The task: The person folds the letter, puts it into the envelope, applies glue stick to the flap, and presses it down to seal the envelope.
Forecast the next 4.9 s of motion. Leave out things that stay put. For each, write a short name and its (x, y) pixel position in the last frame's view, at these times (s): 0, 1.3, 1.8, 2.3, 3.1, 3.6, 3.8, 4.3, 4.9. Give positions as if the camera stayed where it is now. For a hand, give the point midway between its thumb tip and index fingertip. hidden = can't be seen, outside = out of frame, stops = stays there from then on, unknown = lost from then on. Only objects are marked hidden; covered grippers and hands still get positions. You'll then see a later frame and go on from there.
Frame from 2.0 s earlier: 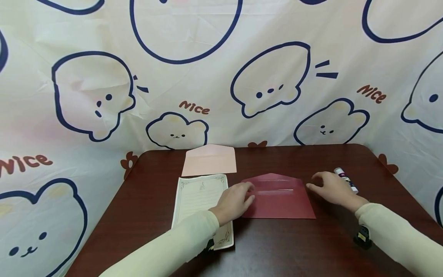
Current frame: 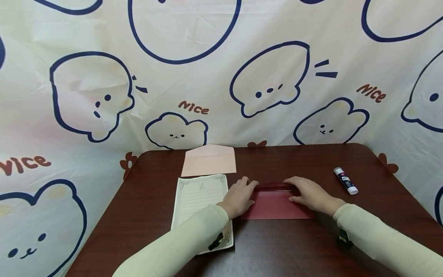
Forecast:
left hand: (252, 192) (278, 203) (279, 207) (275, 208) (253, 207) unknown
right hand: (282, 190) (280, 200) (279, 200) (280, 201) (279, 201) (264, 203) (255, 207) (257, 206) (282, 204)

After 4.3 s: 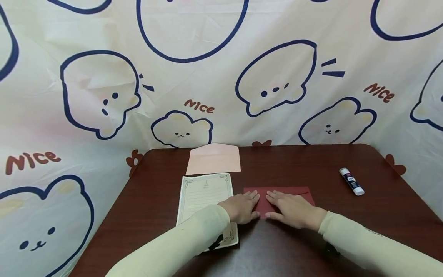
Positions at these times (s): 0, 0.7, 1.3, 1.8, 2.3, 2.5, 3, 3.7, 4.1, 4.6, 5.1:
dark red envelope: (279, 202) (278, 202) (279, 202) (279, 202) (279, 202) (279, 202) (279, 202) (279, 198) (278, 190) (277, 181) (273, 174)
left hand: (256, 206) (256, 205) (257, 204) (256, 203) (255, 204) (257, 210) (260, 224) (260, 221) (260, 210) (259, 199) (256, 189)
right hand: (261, 205) (287, 204) (293, 203) (293, 201) (293, 203) (292, 211) (287, 225) (287, 222) (285, 210) (282, 198) (278, 189)

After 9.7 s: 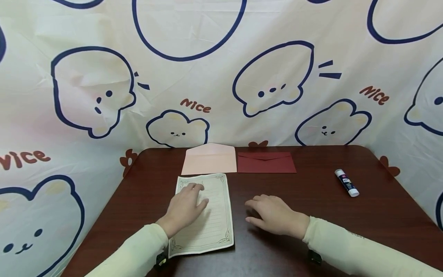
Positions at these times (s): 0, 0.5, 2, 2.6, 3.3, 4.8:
white lined letter paper: (205, 212) (205, 212) (218, 202) (225, 201) (232, 201) (254, 209)
left hand: (201, 195) (173, 199) (191, 187) (198, 187) (204, 188) (220, 194)
right hand: (242, 212) (240, 215) (247, 200) (246, 198) (249, 199) (268, 192)

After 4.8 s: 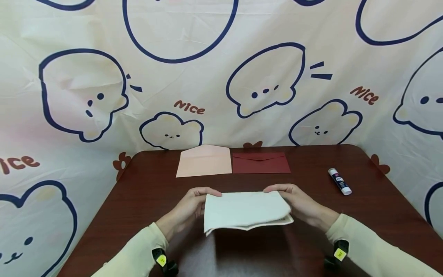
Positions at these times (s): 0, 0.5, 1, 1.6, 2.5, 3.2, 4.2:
white lined letter paper: (247, 211) (252, 223) (254, 235) (249, 226) (245, 198) (251, 221) (251, 199)
left hand: (215, 195) (219, 203) (230, 214) (231, 216) (223, 197) (231, 207) (235, 203)
right hand: (263, 192) (263, 197) (258, 204) (258, 186) (256, 198) (254, 198) (251, 199)

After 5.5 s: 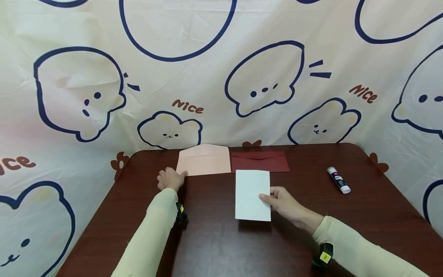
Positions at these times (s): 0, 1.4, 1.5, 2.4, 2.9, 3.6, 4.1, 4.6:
white lined letter paper: (253, 195) (254, 196) (254, 195) (256, 194) (254, 195) (258, 192) stops
light pink envelope: (204, 162) (198, 161) (196, 160) (204, 169) (223, 185) (231, 191) (232, 194) (236, 198)
left hand: (174, 173) (168, 168) (167, 166) (181, 167) (200, 174) (208, 178) (208, 180) (213, 183)
right hand: (254, 196) (254, 196) (255, 196) (256, 194) (254, 193) (258, 188) stops

